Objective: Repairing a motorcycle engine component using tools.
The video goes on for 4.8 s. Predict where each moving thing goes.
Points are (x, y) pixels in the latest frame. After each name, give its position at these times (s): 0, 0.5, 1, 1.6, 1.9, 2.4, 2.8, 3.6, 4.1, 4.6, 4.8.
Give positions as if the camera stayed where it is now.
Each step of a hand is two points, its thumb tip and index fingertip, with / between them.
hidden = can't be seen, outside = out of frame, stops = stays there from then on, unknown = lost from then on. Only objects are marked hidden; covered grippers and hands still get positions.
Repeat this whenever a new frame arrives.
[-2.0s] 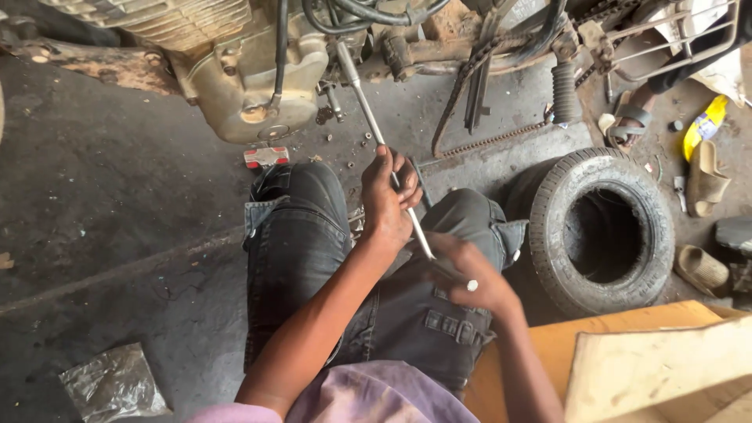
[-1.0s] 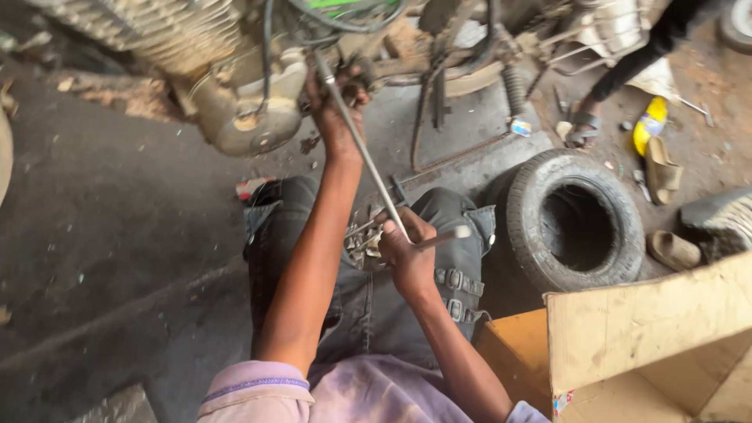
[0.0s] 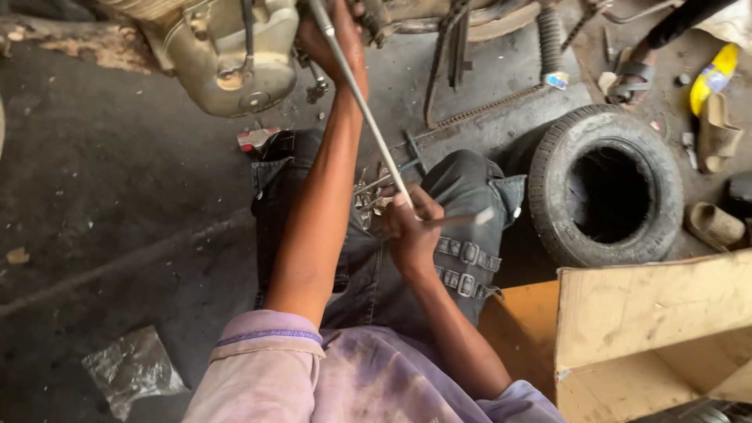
T-handle socket wrench: (370, 121) (370, 118) (370, 110) (377, 105) (382, 109) (382, 108) (381, 105) (376, 94) (379, 90) stops
left hand: (330, 10)/(341, 12) (337, 15)/(348, 14) (334, 46)/(359, 47) (366, 86)/(382, 104) (371, 86)/(389, 104) (367, 79)/(387, 93) (364, 81)/(384, 108) (361, 70)/(382, 96) (366, 63)/(388, 86) stops
right hand: (391, 195)/(384, 197) (390, 183)/(395, 180) (394, 187)/(388, 190) (418, 226)/(452, 205) (420, 222)/(451, 199) (440, 200)/(429, 213) (442, 204)/(454, 195) (457, 204)/(470, 187) (438, 192)/(443, 188) (438, 186)/(441, 197) (457, 188)/(447, 209)

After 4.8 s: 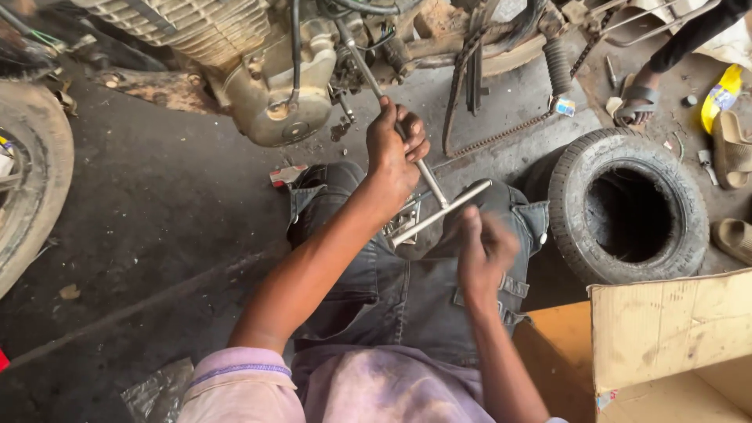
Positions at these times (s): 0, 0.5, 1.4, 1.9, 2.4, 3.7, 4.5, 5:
T-handle socket wrench: (394, 120) (396, 115) (395, 122) (392, 120) (395, 122) (411, 125) (407, 129) (404, 125)
left hand: (382, 99)/(398, 118) (384, 91)/(402, 110) (379, 91)/(395, 107) (375, 86)/(390, 100) (375, 88)/(392, 103) (399, 93)/(415, 120) (389, 85)/(405, 106) (382, 81)/(399, 100)
right hand: (467, 206)/(460, 227) (473, 202)/(467, 205) (467, 206)/(443, 229) (460, 204)/(442, 222) (455, 197)/(438, 226) (472, 202)/(459, 209) (448, 220)/(475, 185) (471, 213)/(508, 194)

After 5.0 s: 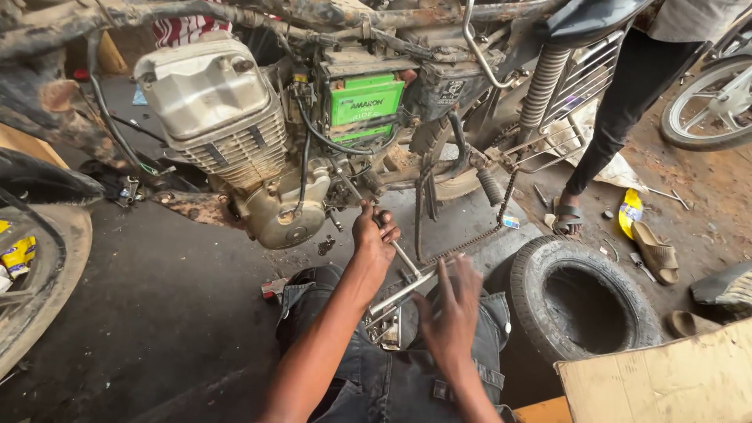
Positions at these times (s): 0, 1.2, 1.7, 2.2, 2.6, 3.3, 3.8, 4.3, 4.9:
T-handle socket wrench: (381, 227) (388, 234) (379, 233) (377, 229) (363, 227) (360, 232) (357, 227) stops
left hand: (363, 201)/(377, 213) (365, 200)/(377, 209) (359, 201)/(373, 212) (361, 201)/(370, 212) (347, 199)/(357, 210) (336, 194)/(347, 205) (342, 197)/(349, 203) (342, 197)/(330, 188) (303, 158)/(275, 159)
right hand: (437, 283)/(460, 265) (429, 288)/(451, 263) (412, 297)/(436, 261) (403, 290)/(416, 275) (409, 291)/(431, 271) (417, 283)/(433, 267) (407, 289)/(399, 291) (426, 269)/(384, 278) (404, 277)/(378, 283)

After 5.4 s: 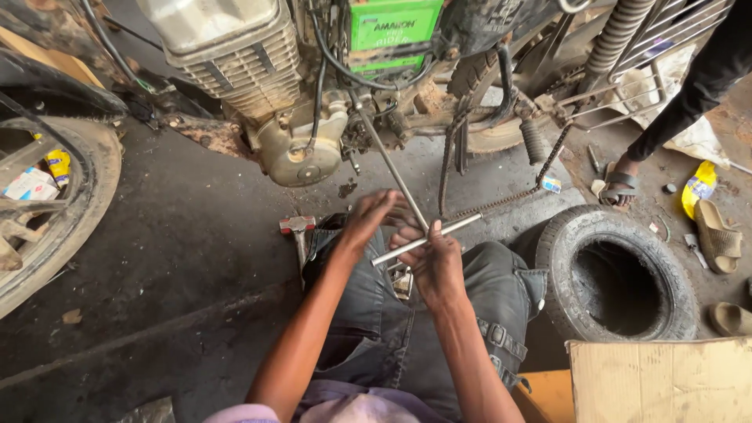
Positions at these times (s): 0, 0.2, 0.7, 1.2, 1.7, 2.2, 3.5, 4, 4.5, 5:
left hand: (392, 188)/(399, 193) (407, 179)/(422, 193) (409, 177)/(420, 196) (405, 169)/(415, 192) (404, 163)/(417, 183) (392, 154)/(404, 173) (423, 232)/(445, 212) (435, 230)/(441, 214) (416, 257)/(420, 211) (422, 245)/(438, 216)
right hand: (428, 223)/(408, 222) (440, 226)/(422, 226) (444, 237)/(451, 235) (422, 244)/(425, 236) (436, 232)/(461, 205) (440, 218)/(453, 207) (414, 223)/(425, 223) (422, 211)/(414, 204) (422, 222)/(419, 211) (415, 228)/(426, 228)

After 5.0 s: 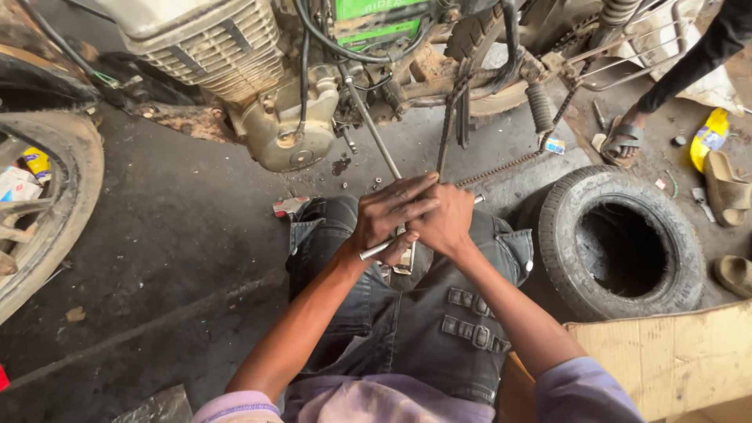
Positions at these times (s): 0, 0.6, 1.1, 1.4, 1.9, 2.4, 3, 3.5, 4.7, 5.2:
T-handle socket wrench: (378, 141) (382, 139) (381, 142) (383, 144) (385, 145) (379, 142) (392, 139) (388, 143) (380, 146) (425, 171)
left hand: (421, 230)/(436, 198) (420, 237)/(449, 202) (428, 237)/(447, 209) (427, 244)/(450, 210) (421, 262)/(423, 205) (419, 244)/(433, 202) (444, 241)/(455, 189) (446, 245)/(454, 192) (426, 248)/(450, 199) (364, 130)/(353, 99)
right hand: (413, 207)/(424, 206) (416, 207)/(417, 191) (416, 205)/(421, 193) (425, 204)/(427, 195) (420, 211)/(420, 198) (415, 215)/(424, 215) (432, 213)/(444, 208) (429, 216)/(440, 212) (420, 217)/(420, 212) (460, 236)/(465, 244)

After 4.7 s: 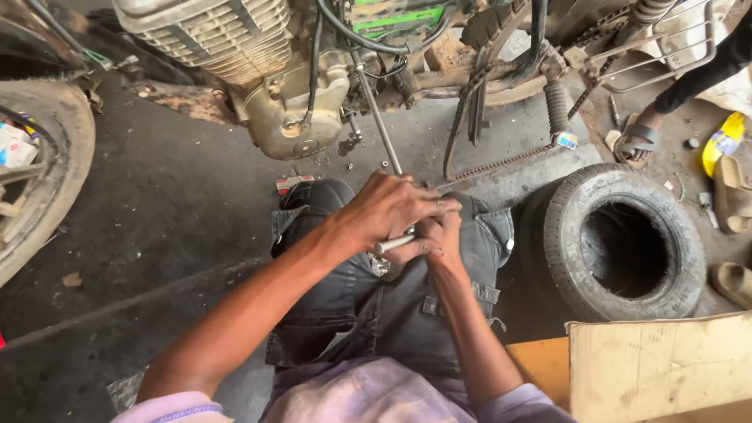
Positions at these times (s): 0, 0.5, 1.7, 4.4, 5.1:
T-handle socket wrench: (384, 137) (430, 167) (740, 286) hidden hidden
left hand: (426, 248)/(453, 199) (368, 121)/(357, 88) (291, 94)/(307, 91) (328, 80)/(321, 62) (315, 93)/(317, 76)
right hand: (421, 213)/(422, 207) (462, 236)/(466, 244) outside outside (325, 164)/(321, 143)

